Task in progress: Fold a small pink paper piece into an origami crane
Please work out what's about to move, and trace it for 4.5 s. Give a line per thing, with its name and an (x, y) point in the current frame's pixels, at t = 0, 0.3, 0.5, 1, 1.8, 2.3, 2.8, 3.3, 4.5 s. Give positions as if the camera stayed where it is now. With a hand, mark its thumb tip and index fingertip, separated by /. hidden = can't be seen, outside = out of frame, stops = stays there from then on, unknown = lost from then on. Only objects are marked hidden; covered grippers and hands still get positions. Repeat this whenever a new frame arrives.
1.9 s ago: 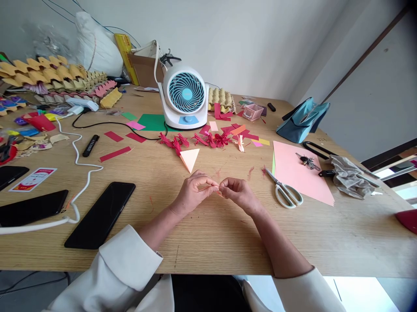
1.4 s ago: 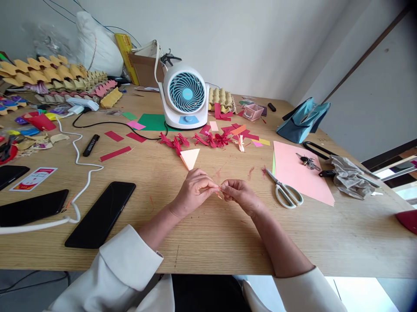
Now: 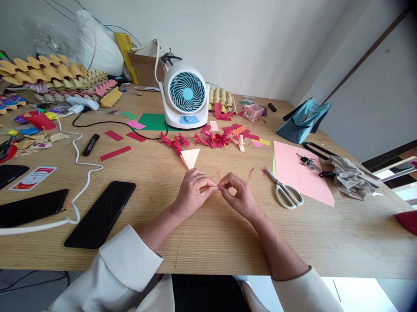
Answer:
left hand: (218, 186)/(215, 190) (217, 185)/(215, 190) (214, 180)/(212, 185) (214, 177)/(215, 181) (208, 176)/(216, 174) (219, 188)/(218, 188) (218, 182)/(216, 189) stops
right hand: (222, 187)/(221, 190) (221, 186)/(222, 190) (225, 180)/(222, 180) (212, 187)/(215, 192) (216, 184)/(220, 193) (218, 188)/(216, 194) (221, 182)/(220, 179) (219, 183)/(219, 182) (219, 184)/(219, 186)

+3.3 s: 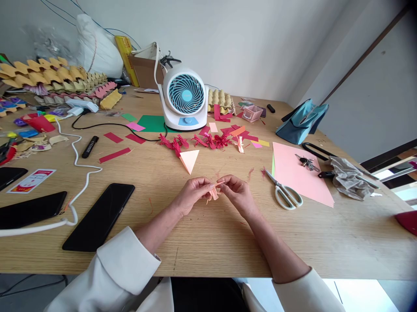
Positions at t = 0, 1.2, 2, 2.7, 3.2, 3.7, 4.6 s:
left hand: (218, 185)/(215, 192) (218, 184)/(216, 189) (217, 190)/(218, 191) (217, 190)/(217, 193) (218, 192)/(218, 194) (219, 193)/(218, 194) (221, 194)/(219, 195)
right hand: (218, 184)/(218, 183) (218, 186)/(218, 187) (218, 188)/(219, 193) (218, 190)/(220, 195) (219, 190)/(220, 195) (220, 191)/(220, 195) (220, 192)/(222, 198)

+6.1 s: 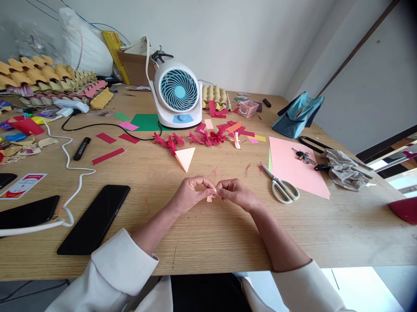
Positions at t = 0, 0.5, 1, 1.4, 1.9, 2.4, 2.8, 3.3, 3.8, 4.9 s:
small pink folded paper piece: (212, 195) (211, 195) (210, 192) (213, 189) (214, 186) (214, 187) (211, 183) (212, 185) (208, 184) (213, 179)
left hand: (217, 190)/(214, 192) (217, 190)/(213, 192) (214, 187)/(212, 189) (215, 187)/(212, 192) (215, 187)/(214, 188) (213, 186)/(210, 189) (210, 183)/(208, 187) (212, 184)/(210, 188) (211, 182)/(208, 187) (212, 182)/(211, 183)
right hand: (215, 190)/(218, 198) (214, 188)/(217, 196) (214, 187)/(216, 193) (214, 187)/(217, 193) (214, 186)/(218, 192) (215, 185)/(220, 192) (215, 184)/(215, 184) (217, 185)/(215, 188) (219, 180)/(219, 183) (211, 184)/(216, 178)

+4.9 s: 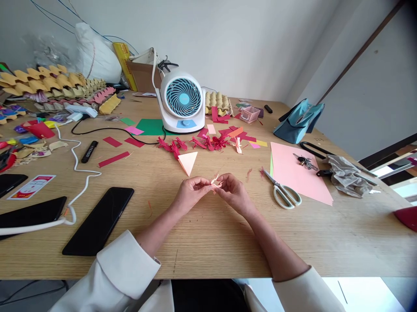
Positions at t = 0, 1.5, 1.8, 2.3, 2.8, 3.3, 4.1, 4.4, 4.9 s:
right hand: (213, 188)/(218, 182) (215, 184)/(214, 185) (218, 184)/(219, 187) (215, 186)/(216, 189) stops

